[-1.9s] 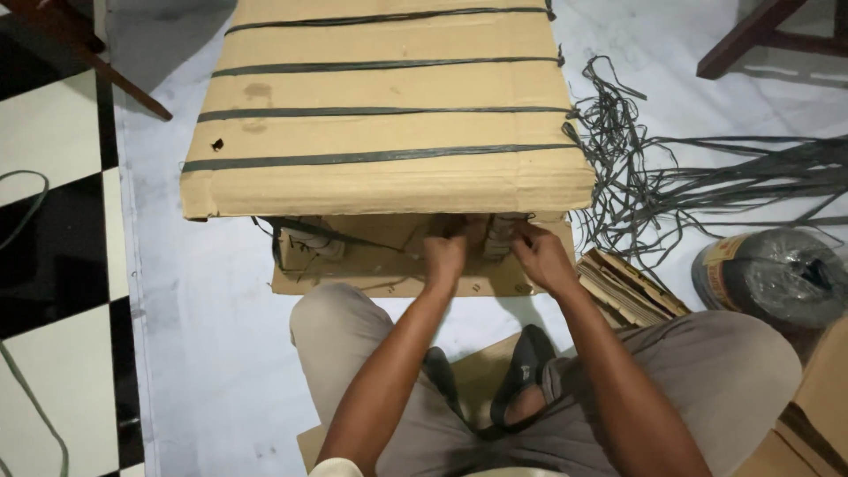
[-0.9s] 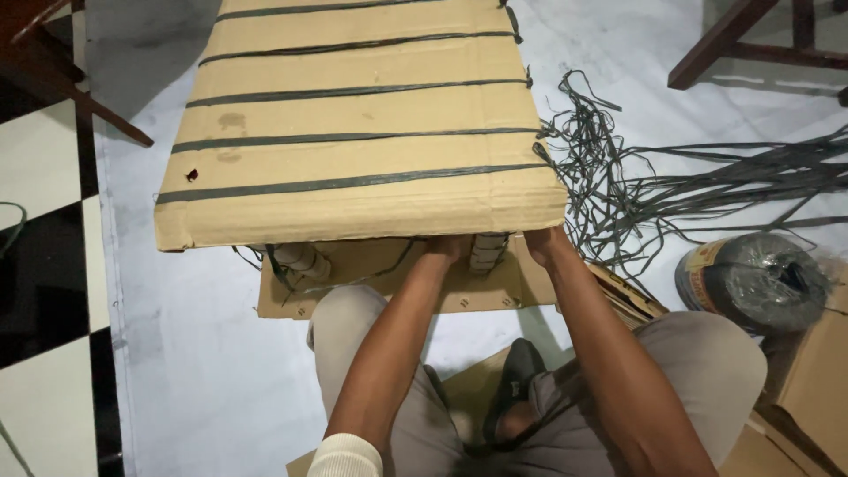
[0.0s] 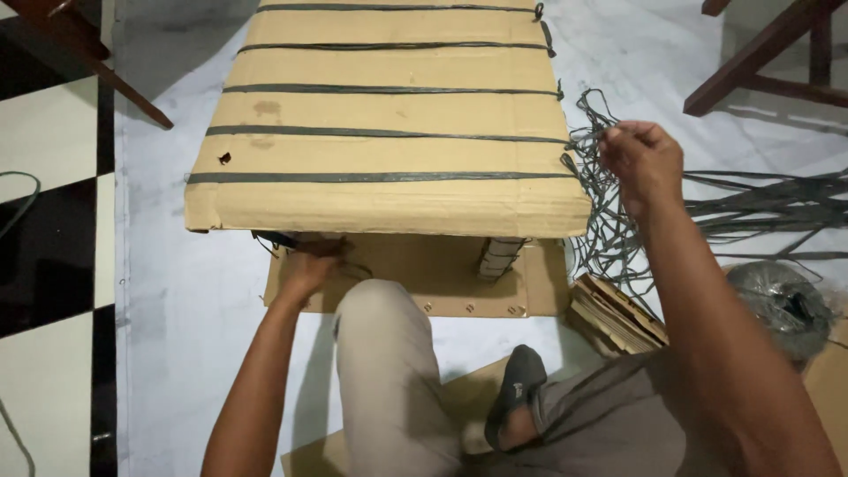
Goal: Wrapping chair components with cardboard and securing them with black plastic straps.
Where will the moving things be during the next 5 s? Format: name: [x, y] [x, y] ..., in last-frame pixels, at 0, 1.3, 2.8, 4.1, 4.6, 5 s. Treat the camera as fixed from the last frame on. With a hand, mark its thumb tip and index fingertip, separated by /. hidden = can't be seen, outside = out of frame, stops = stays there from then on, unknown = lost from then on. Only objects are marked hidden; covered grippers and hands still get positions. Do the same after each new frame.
black plastic strap: [281, 240] [343, 1] [430, 50] [429, 49] [432, 53] [427, 44]
left hand: [339, 255]/[338, 242] outside [536, 34]/[536, 32] [543, 40]/[539, 44] [546, 35]/[530, 42] [528, 40]/[533, 27]
right hand: [613, 133]/[621, 127] [594, 63]/[598, 45] [617, 16]/[621, 17] [560, 46]/[560, 29] [550, 49]/[554, 43] [546, 54]/[548, 42]

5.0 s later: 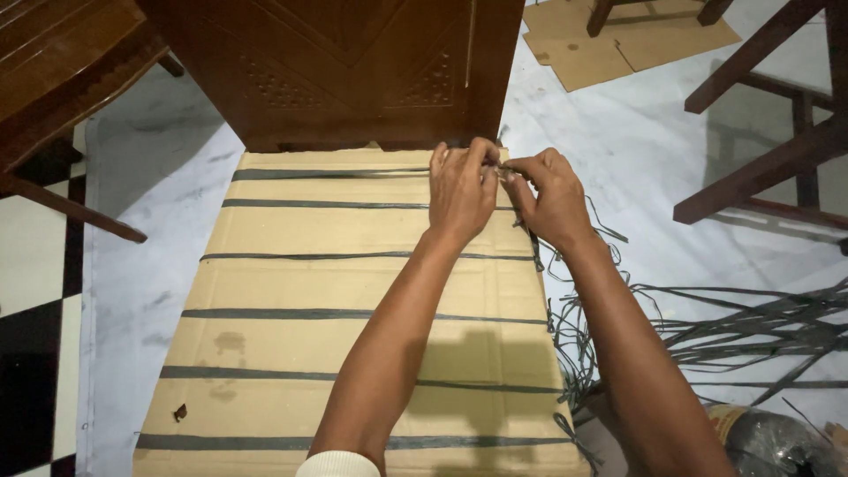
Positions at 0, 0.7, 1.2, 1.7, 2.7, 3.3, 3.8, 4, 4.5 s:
left hand: [490, 166]/[493, 155] [505, 175]/[508, 168] [486, 164]/[484, 164] [501, 162]/[489, 179] [506, 165]/[506, 172] [492, 155]/[506, 155] [504, 170]/[508, 168] stops
right hand: [509, 178]/[510, 167] [519, 161]/[513, 171] [519, 169]/[517, 182] [519, 171]/[510, 180] [520, 173]/[508, 174] [511, 174]/[511, 169] [516, 171]/[519, 176] stops

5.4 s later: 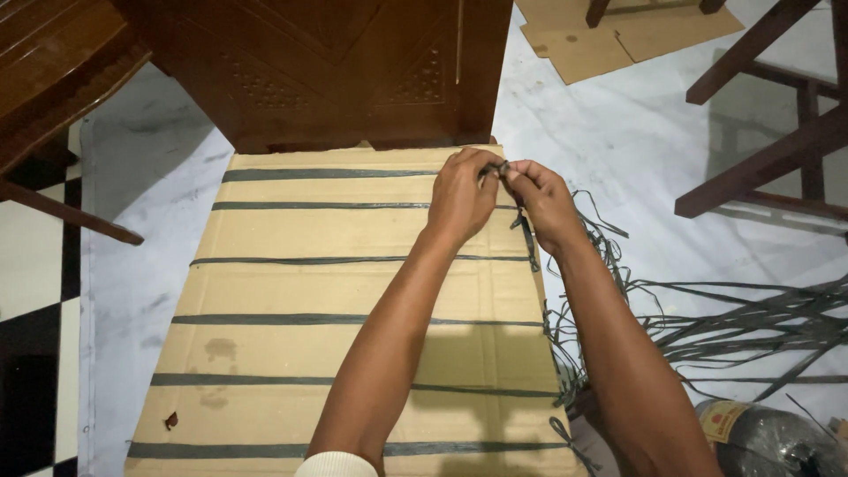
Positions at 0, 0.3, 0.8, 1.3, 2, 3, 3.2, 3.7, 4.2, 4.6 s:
black plastic strap: [382, 172] [381, 174] [379, 177] [380, 176] [381, 174] [382, 175] [380, 174] [377, 172] [364, 171] [350, 160]
left hand: [493, 174]/[497, 166] [494, 172]/[496, 166] [484, 167]/[483, 166] [483, 168]/[484, 166] [495, 166]/[492, 168] [498, 165]/[498, 151] [496, 172]/[503, 164] [498, 177]/[498, 165] [488, 180]/[493, 169] [474, 181]/[480, 156]
right hand: [510, 174]/[501, 174] [510, 171]/[503, 171] [516, 175]/[512, 185] [520, 177]/[511, 188] [520, 183]/[510, 186] [526, 196]/[520, 192] [531, 192]/[533, 183] [511, 208]/[512, 193] [489, 220]/[500, 200] [496, 222]/[502, 211]

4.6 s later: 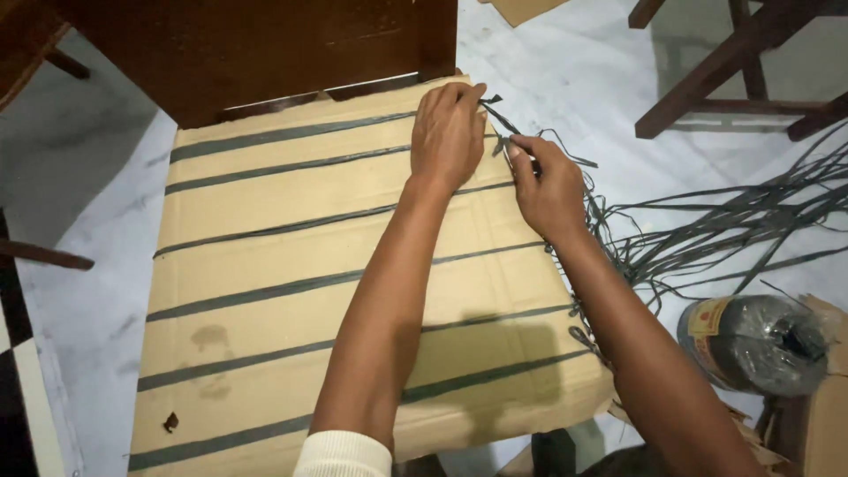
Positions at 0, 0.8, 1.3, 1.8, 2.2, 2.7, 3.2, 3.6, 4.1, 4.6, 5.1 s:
black plastic strap: [338, 126] [327, 104] stops
bundle of folded cardboard strips: hidden [639, 386] [696, 422] [715, 409] [725, 412] [772, 426] stops
left hand: [481, 114]/[482, 86] [527, 155]/[538, 146] [603, 391]/[612, 384] [556, 397]/[560, 390] [557, 399]/[560, 389] [568, 405]/[572, 397] [577, 407]/[579, 397] [579, 410]/[580, 400] [578, 411]/[578, 401] [592, 416]/[595, 407] [632, 422]/[643, 413]
right hand: [513, 149]/[515, 138] [535, 224]/[533, 219] [638, 344]/[636, 329] [651, 398]/[656, 392] [698, 431]/[713, 434] [693, 464]/outside outside [674, 468]/[673, 470] outside outside outside

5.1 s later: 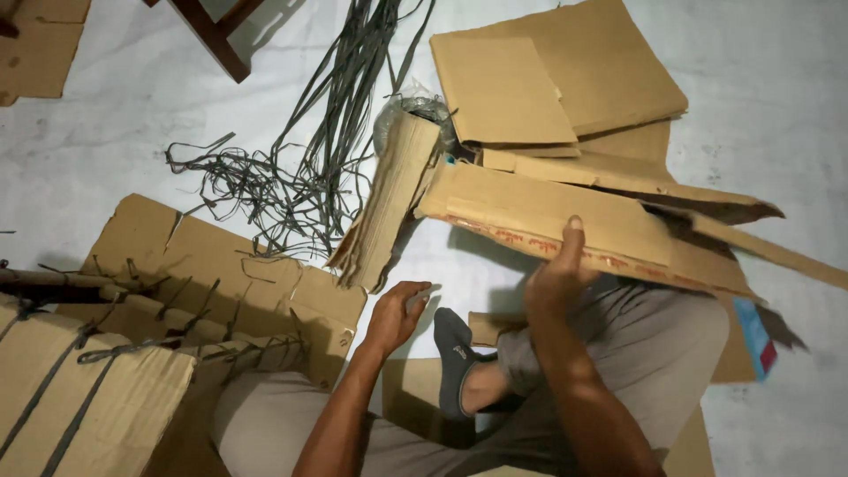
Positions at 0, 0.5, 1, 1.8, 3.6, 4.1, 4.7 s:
folded cardboard sheet with blue and red label: [596, 228] [566, 230] [548, 249] [458, 192] [451, 28] hidden hidden
left hand: [425, 298]/[428, 284] [413, 302]/[414, 290] [417, 302]/[417, 287] [398, 268]/[403, 270] unknown
right hand: [580, 226]/[580, 223] [525, 280]/[548, 258] [494, 289]/[501, 268] [412, 306]/[405, 313] [552, 274]/[582, 163] unknown

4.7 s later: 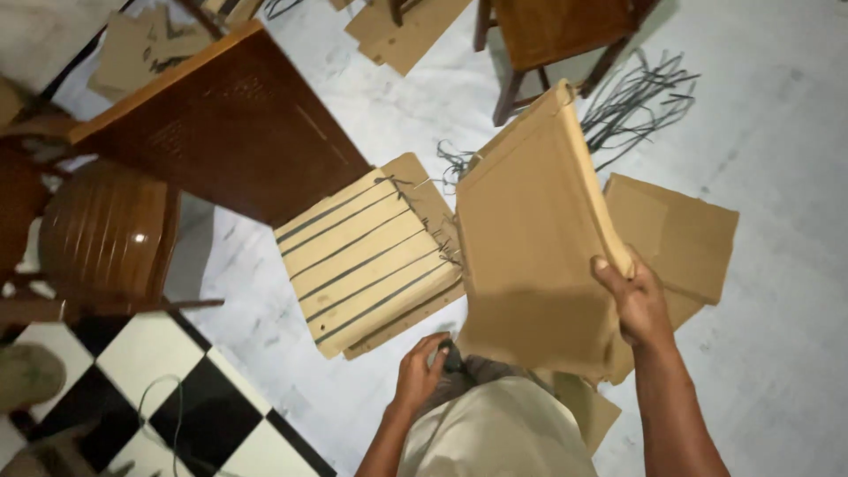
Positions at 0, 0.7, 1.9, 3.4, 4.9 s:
folded cardboard sheet with blue and red label: [537, 245] [526, 228] [322, 367] [93, 321] [54, 172]
left hand: [445, 351]/[447, 336] [421, 319]/[421, 304] [252, 312]/[234, 288] [81, 319]/[117, 297] unknown
right hand: [598, 263]/[596, 248] [584, 227]/[576, 220] [382, 415]/[391, 385] [46, 363]/[61, 338] [141, 188]/[154, 164]

